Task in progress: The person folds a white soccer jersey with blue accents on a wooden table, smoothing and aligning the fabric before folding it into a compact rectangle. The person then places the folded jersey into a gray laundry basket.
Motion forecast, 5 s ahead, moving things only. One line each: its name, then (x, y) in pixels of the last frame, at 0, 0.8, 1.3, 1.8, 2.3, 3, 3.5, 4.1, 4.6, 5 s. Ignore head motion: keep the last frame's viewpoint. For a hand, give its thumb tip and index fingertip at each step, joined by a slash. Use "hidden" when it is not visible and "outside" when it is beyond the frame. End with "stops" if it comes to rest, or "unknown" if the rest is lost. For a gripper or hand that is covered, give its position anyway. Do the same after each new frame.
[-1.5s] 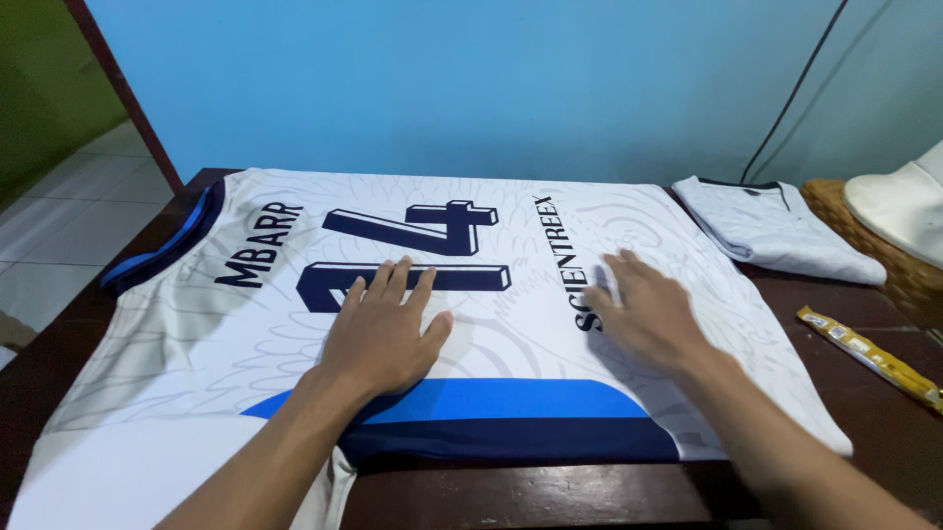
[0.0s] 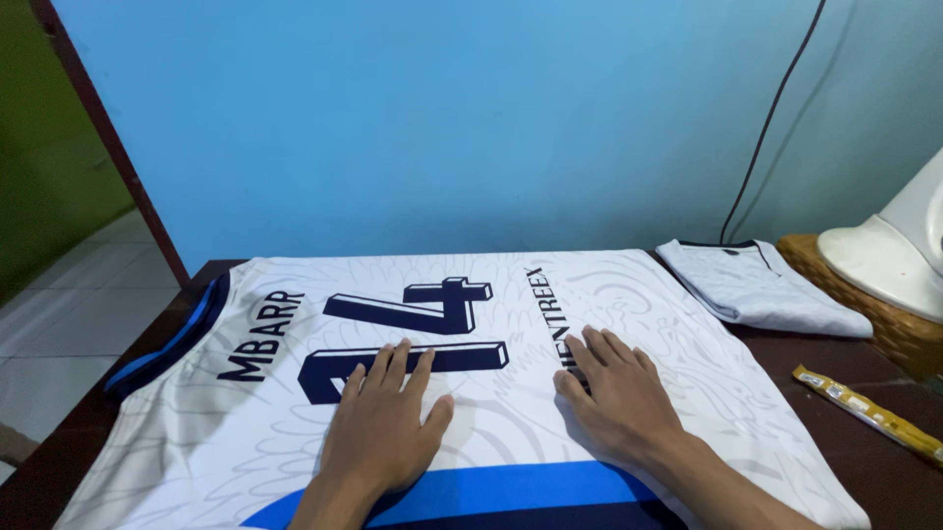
white soccer jersey with blue accents: (445, 383) (445, 383) (445, 383) (445, 383) (438, 390) (433, 391) (433, 380) (437, 341) (433, 329) (431, 337)
left hand: (446, 399)/(425, 348) (440, 400)/(418, 351) (361, 404)/(342, 355) (485, 522)/(471, 487) (487, 527)/(472, 525) outside outside/(324, 524) (285, 290)/(294, 285) (315, 283)/(309, 278) (358, 317)/(348, 285)
right hand: (563, 384)/(578, 339) (560, 382)/(574, 343) (635, 370)/(650, 332) (542, 454)/(527, 411) outside/(547, 513) (744, 470)/(739, 474) (757, 443)/(759, 446) (704, 282)/(693, 279) (675, 306)/(688, 296) (652, 301)/(671, 279)

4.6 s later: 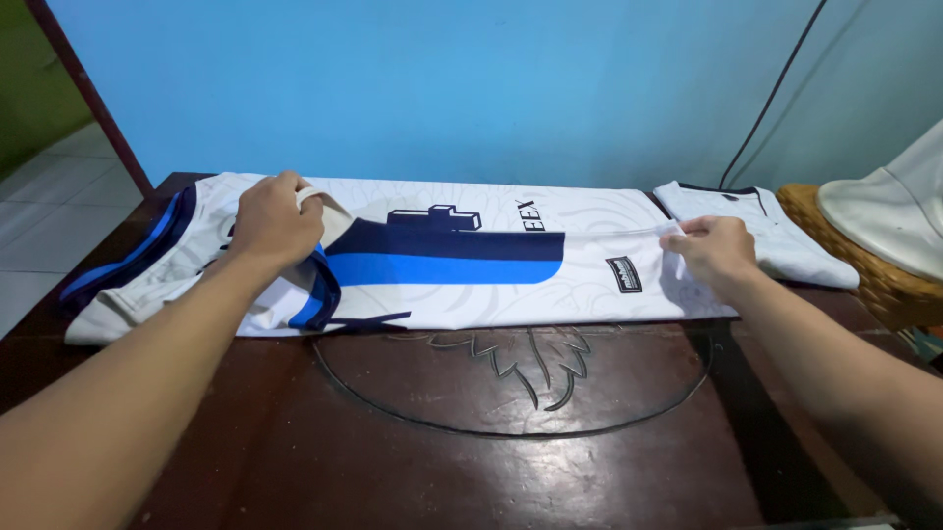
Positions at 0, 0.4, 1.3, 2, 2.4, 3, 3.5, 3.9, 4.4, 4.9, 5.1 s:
white soccer jersey with blue accents: (427, 255) (425, 258) (426, 283) stops
left hand: (310, 199)/(304, 196) (354, 234)/(344, 202) (395, 316)/(382, 269) (391, 280)/(387, 252) (388, 268)/(380, 270) (401, 274)/(410, 266) (493, 353)/(448, 277) (492, 364)/(442, 277) (475, 333)/(446, 276) (456, 323)/(449, 277) (398, 287)/(412, 267)
right hand: (665, 244)/(679, 236) (644, 237)/(664, 215) (618, 305)/(629, 267) (649, 269)/(644, 252) (652, 274)/(653, 268) (631, 265)/(637, 245) (601, 296)/(613, 259) (576, 282)/(596, 246) (552, 308)/(565, 266) (584, 282)/(591, 254) (511, 282)/(504, 253)

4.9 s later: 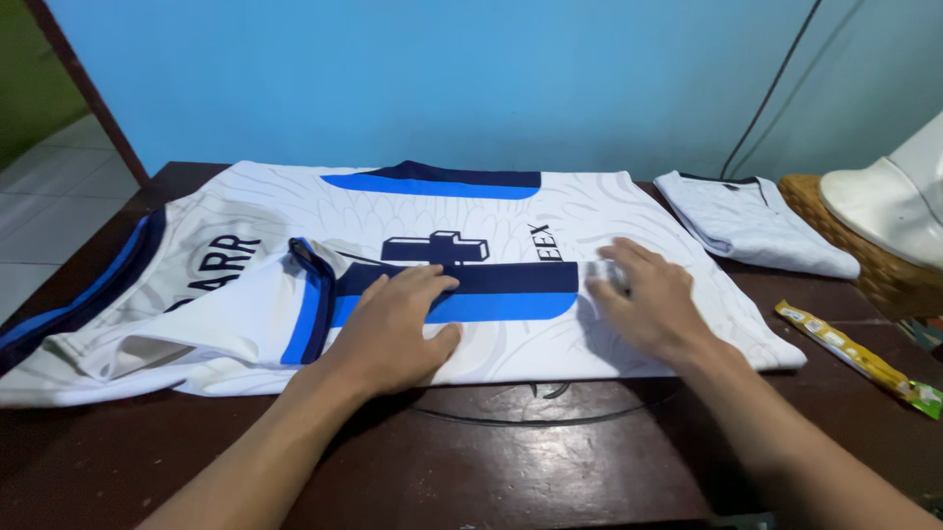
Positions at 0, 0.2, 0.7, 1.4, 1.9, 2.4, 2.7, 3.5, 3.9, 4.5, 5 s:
white soccer jersey with blue accents: (427, 286) (427, 286) (415, 298) (419, 298) (417, 297) (409, 292) (410, 300) (380, 310) (377, 303) (402, 289) (390, 288)
left hand: (459, 329)/(452, 280) (397, 294)/(412, 272) (186, 365)/(195, 302) (109, 228)/(108, 233) (126, 294)/(109, 309) (128, 245)/(123, 246) (76, 311)/(47, 315) (14, 377)/outside (126, 278)/(121, 274) (240, 249)/(249, 220) (253, 251)/(248, 229)
right hand: (593, 283)/(600, 253) (517, 284)/(509, 253) (304, 286)/(327, 270) (282, 208)/(264, 218) (306, 250)/(330, 229) (320, 233)/(341, 234) (302, 240)/(315, 214) (196, 422)/(194, 400) (291, 290)/(284, 279) (333, 223)/(349, 220) (342, 233)/(374, 198)

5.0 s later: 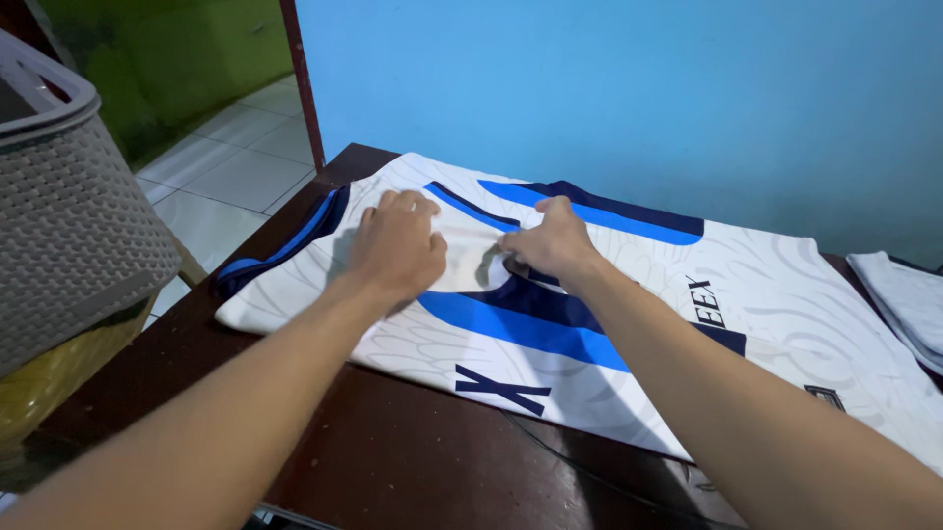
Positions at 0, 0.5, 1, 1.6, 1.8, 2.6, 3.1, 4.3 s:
left hand: (433, 239)/(429, 216) (464, 273)/(440, 226) (498, 272)/(487, 234) (511, 260)/(498, 216) (511, 262)/(499, 220) (569, 267)/(565, 234) (578, 274)/(572, 239) (576, 273)/(570, 237)
right hand: (510, 238)/(545, 209) (496, 269)/(498, 252) (613, 291)/(613, 279) (799, 329)/(810, 310) (803, 336)/(813, 313) (692, 310)/(699, 278) (761, 321)/(771, 292) (647, 307)/(653, 274)

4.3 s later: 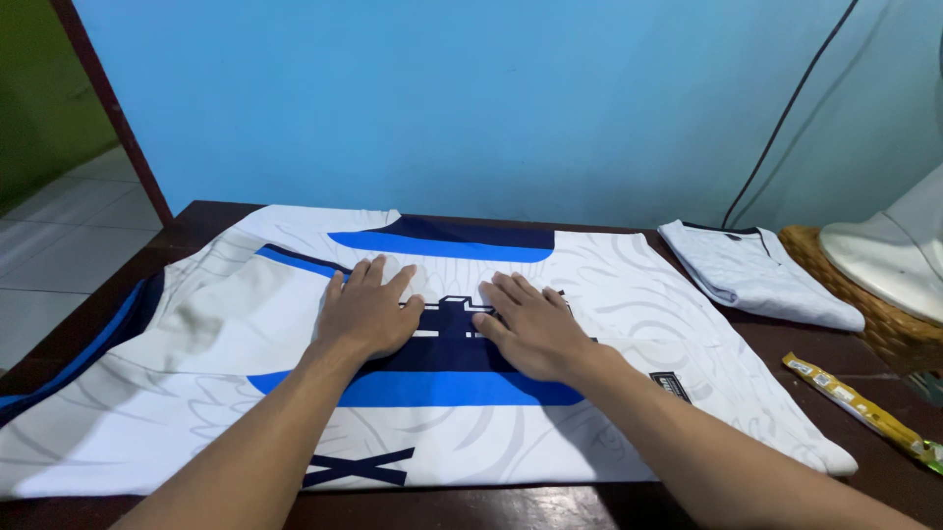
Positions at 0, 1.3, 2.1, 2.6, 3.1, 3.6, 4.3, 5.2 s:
white soccer jersey with blue accents: (439, 352) (439, 352) (439, 352) (439, 352) (439, 352) (439, 352) (439, 352) (420, 361)
left hand: (417, 299)/(409, 265) (412, 300)/(405, 267) (480, 369)/(478, 325) (504, 419)/(492, 358) (483, 400)/(467, 342) (267, 390)/(243, 334) (189, 313)/(189, 282) (240, 267)/(232, 259)
right hand: (482, 317)/(488, 284) (539, 319)/(539, 291) (533, 367)/(540, 316) (598, 391)/(595, 338) (558, 342)/(578, 306) (415, 375)/(426, 324) (338, 343)/(351, 324) (325, 307)/(351, 296)

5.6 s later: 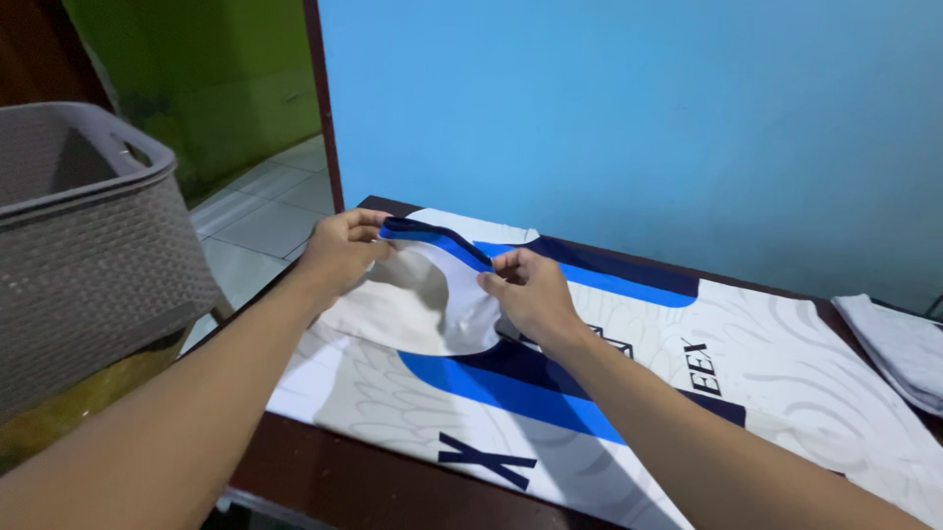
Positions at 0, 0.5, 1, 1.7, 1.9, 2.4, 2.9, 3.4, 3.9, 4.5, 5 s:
left hand: (391, 250)/(392, 230) (289, 311)/(324, 310) (409, 333)/(394, 291) (348, 309)/(343, 267) (401, 311)/(400, 274) (378, 314)/(373, 274) (354, 308)/(351, 274) (407, 284)/(391, 250) (467, 288)/(454, 257) (527, 310)/(515, 272) (525, 310)/(512, 274)
right hand: (483, 278)/(491, 274) (433, 381)/(429, 355) (413, 377)/(432, 316) (414, 382)/(440, 320) stops

